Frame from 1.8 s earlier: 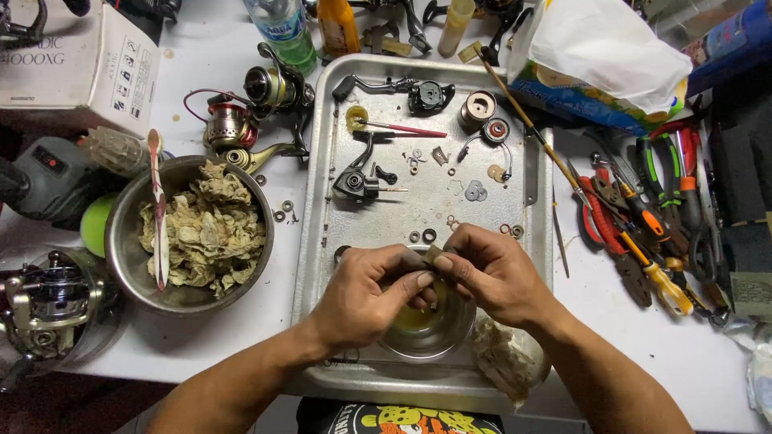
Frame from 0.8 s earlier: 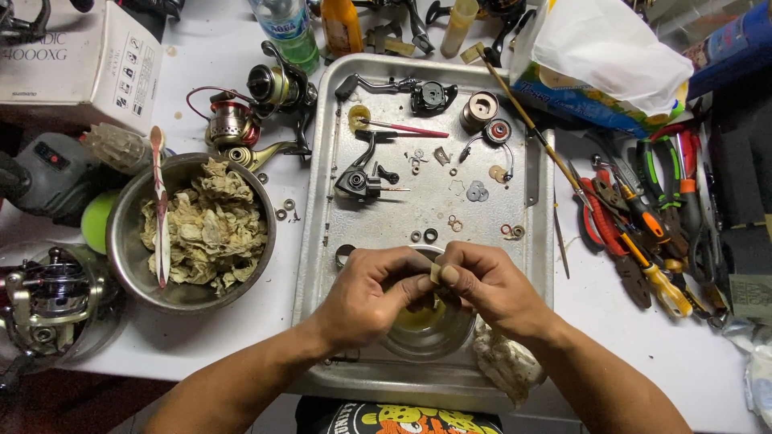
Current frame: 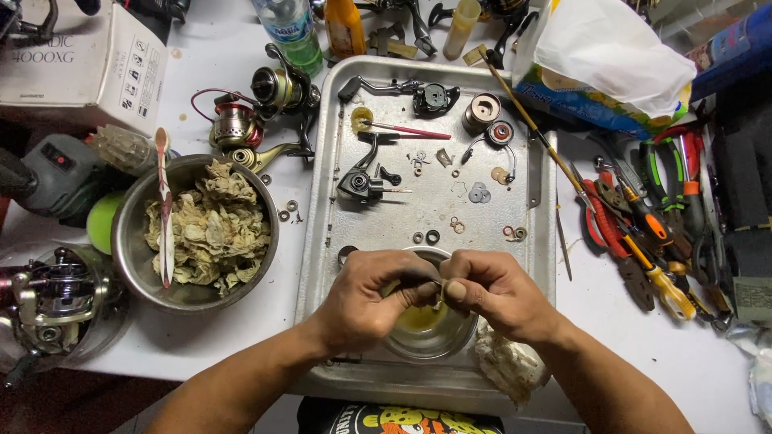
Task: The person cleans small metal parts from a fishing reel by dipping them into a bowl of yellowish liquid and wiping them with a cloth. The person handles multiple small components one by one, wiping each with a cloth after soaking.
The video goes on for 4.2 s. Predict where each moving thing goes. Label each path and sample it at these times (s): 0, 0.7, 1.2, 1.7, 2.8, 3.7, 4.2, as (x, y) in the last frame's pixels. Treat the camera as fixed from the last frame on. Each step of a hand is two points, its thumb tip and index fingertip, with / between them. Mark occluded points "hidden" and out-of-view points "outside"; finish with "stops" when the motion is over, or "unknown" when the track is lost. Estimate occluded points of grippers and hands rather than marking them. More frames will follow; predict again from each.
small tan sandpaper piece: (443, 287) (445, 279) (444, 283) (444, 293) stops
small round metal reel part: (437, 286) (438, 279) (440, 282) (440, 294) stops
left hand: (437, 283)/(446, 285) (431, 274)/(438, 276) (431, 291)/(438, 284) (429, 298)/(445, 295) (419, 304)/(444, 299) (439, 294)/(445, 292) (442, 301)/(444, 290)
right hand: (445, 286)/(455, 306) (451, 279)/(456, 291) (449, 286)/(456, 288) (449, 298)/(457, 300) (449, 309)/(464, 314) (443, 293)/(468, 301) (444, 307)/(482, 300)

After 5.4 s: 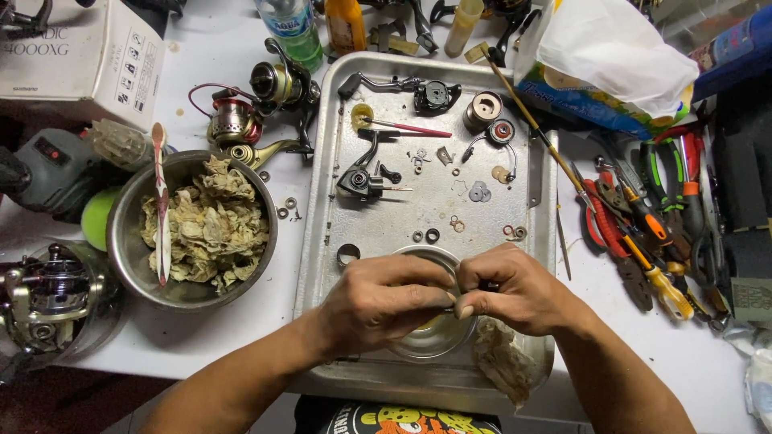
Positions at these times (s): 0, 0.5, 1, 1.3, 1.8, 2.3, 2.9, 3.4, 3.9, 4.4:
small tan sandpaper piece: (457, 303) (450, 293) (448, 294) (459, 285) (456, 273) (492, 260) (473, 273) hidden hidden hidden
small round metal reel part: hidden (444, 296) (440, 299) (446, 294) hidden hidden hidden hidden (421, 288) (427, 291)
left hand: (444, 311)/(453, 296) (440, 296)/(447, 295) (440, 295)/(447, 294) (437, 298)/(446, 294) (424, 298)/(421, 301) (412, 298)/(416, 286) (406, 283)/(401, 271) (403, 288)/(395, 277) (415, 293)/(408, 289) (419, 299)/(400, 301)
right hand: (454, 311)/(481, 307) (447, 297)/(474, 304) (442, 293)/(472, 299) (452, 288)/(480, 294) (454, 270)/(479, 283) (499, 265)/(509, 258) (420, 325)/(414, 309) (429, 307)/(425, 293) (427, 303)/(426, 279) (442, 287)/(438, 290)

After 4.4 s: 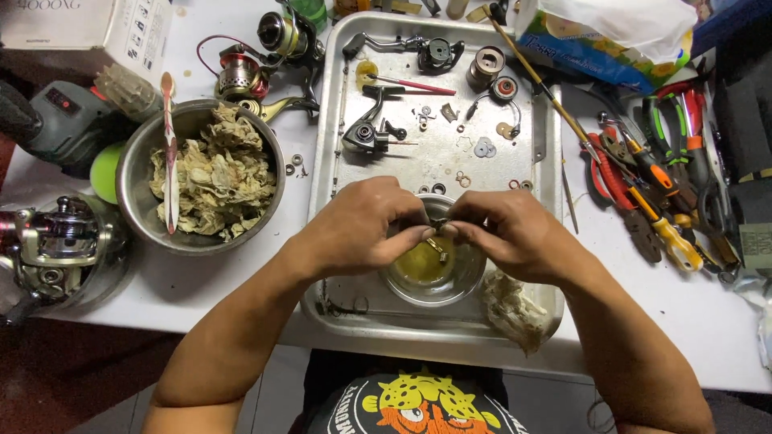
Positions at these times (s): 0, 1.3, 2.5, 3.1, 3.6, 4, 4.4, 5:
left hand: (428, 234)/(409, 238) (398, 257)/(408, 242) (415, 261)/(410, 199) (438, 287)/(436, 190) (431, 284)/(436, 174) (344, 206)/(440, 199) (392, 232)/(435, 139) (431, 215)/(418, 132)
right hand: (451, 225)/(447, 230) (435, 253)/(442, 242) (423, 250)/(439, 226) (429, 279)/(426, 236) (434, 271)/(432, 216) (421, 265)/(428, 226) (442, 232)/(473, 214) (417, 283)/(411, 250)

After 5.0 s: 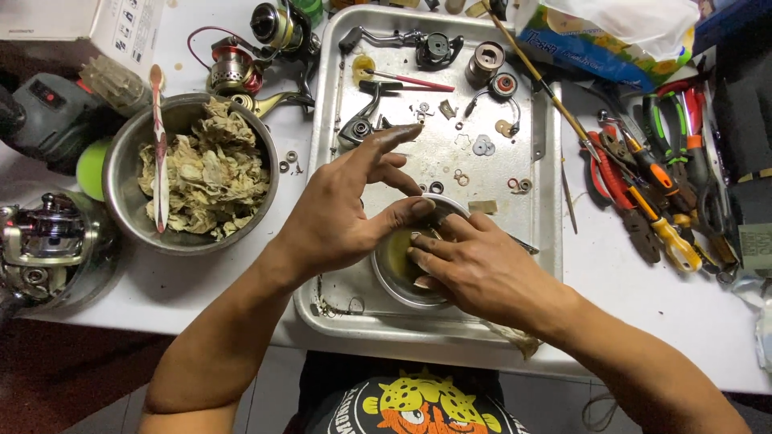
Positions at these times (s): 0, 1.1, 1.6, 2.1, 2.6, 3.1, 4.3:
crumpled white wiping tissue: (516, 338) (516, 338) (516, 338) (516, 338) (509, 305) (517, 279) (430, 203)
left hand: (429, 215)/(416, 129) (407, 238)/(432, 152) (442, 259)/(433, 188) (438, 265)/(429, 231) (424, 253)/(443, 214) (457, 289)/(465, 235) (423, 203)/(424, 195)
right hand: (415, 284)/(409, 250) (463, 254)/(426, 243) (470, 256)/(430, 235) (463, 278)/(429, 251) (506, 306)/(519, 286) (526, 307)/(532, 298) (440, 208)/(449, 212)

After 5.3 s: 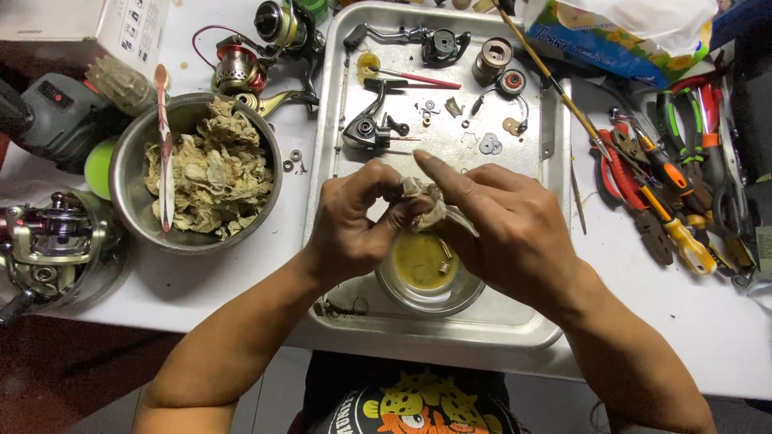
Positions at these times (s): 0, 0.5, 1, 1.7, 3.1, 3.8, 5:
crumpled white wiping tissue: (427, 204) (418, 208) (392, 247) (512, 249) (491, 305) stops
left hand: (417, 203)/(405, 200) (384, 174)/(391, 144) (307, 165)/(400, 136) (428, 268)/(436, 233) (411, 255)/(400, 237) (417, 247)/(410, 254) (426, 248)/(422, 258)
right hand: (421, 218)/(428, 154) (422, 233)/(420, 206) (391, 253)/(394, 253) (502, 263)/(516, 252) (439, 261)/(441, 255) (440, 252)/(443, 254) (440, 246)/(444, 260)

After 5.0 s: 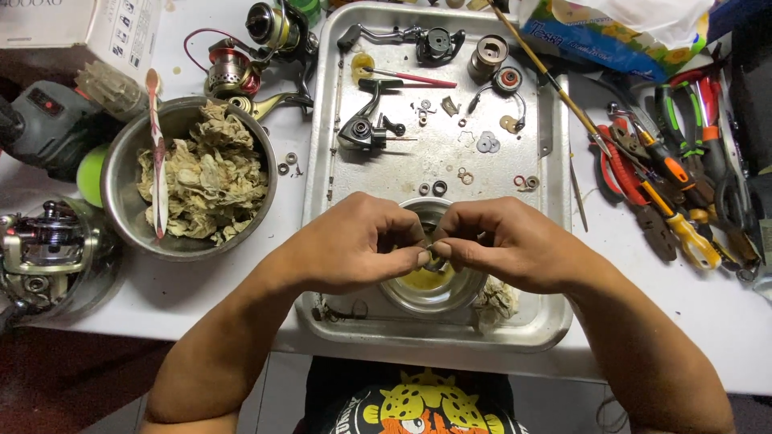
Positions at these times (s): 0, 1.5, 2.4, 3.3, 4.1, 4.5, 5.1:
crumpled white wiping tissue: (495, 304) (445, 189) (441, 195) (432, 192) (440, 193) (449, 197) (429, 219)
small round metal reel part: (432, 254) (444, 216) hidden hidden hidden hidden hidden
left hand: (424, 250)/(421, 261) (430, 216)/(430, 212) (434, 207)/(433, 211) (408, 185)/(406, 167) (435, 213)/(430, 164) (438, 205)/(429, 165) (411, 193)/(414, 199)
right hand: (439, 248)/(443, 262) (467, 194)/(456, 190) (445, 211)/(459, 179) (442, 213)/(439, 185) (449, 194)/(451, 167) (447, 195)/(453, 180) (424, 219)/(424, 190)

